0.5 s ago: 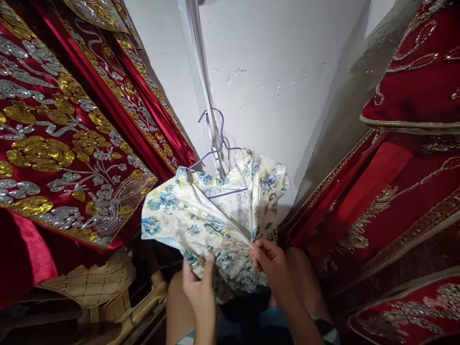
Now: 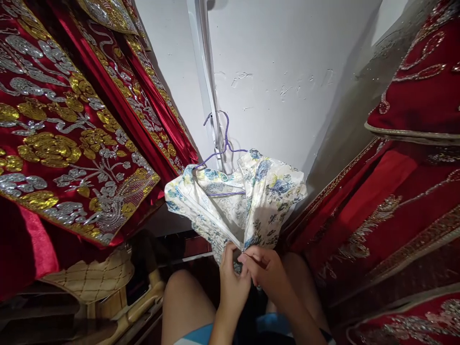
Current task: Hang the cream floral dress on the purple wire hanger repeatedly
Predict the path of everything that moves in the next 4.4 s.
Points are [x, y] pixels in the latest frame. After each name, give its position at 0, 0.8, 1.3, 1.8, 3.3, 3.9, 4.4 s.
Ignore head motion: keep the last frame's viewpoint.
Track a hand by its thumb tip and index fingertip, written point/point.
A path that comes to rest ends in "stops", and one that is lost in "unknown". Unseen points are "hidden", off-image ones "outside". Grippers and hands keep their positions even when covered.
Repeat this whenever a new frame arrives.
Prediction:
cream floral dress: [236, 209] [224, 209] [224, 221] [237, 207] [238, 275] [214, 232] [219, 230]
left hand: [242, 258]/[243, 255] [236, 252]/[242, 258] [212, 171]/[214, 172] [169, 222]/[169, 208] [208, 275]/[186, 281] [179, 233]/[180, 228] [193, 177]/[189, 178]
right hand: [240, 256]/[241, 272] [237, 174]/[236, 183] [234, 190]/[240, 202] [240, 232]/[248, 244] [246, 249]/[246, 244] [249, 183]/[253, 188] [261, 191]/[266, 196]

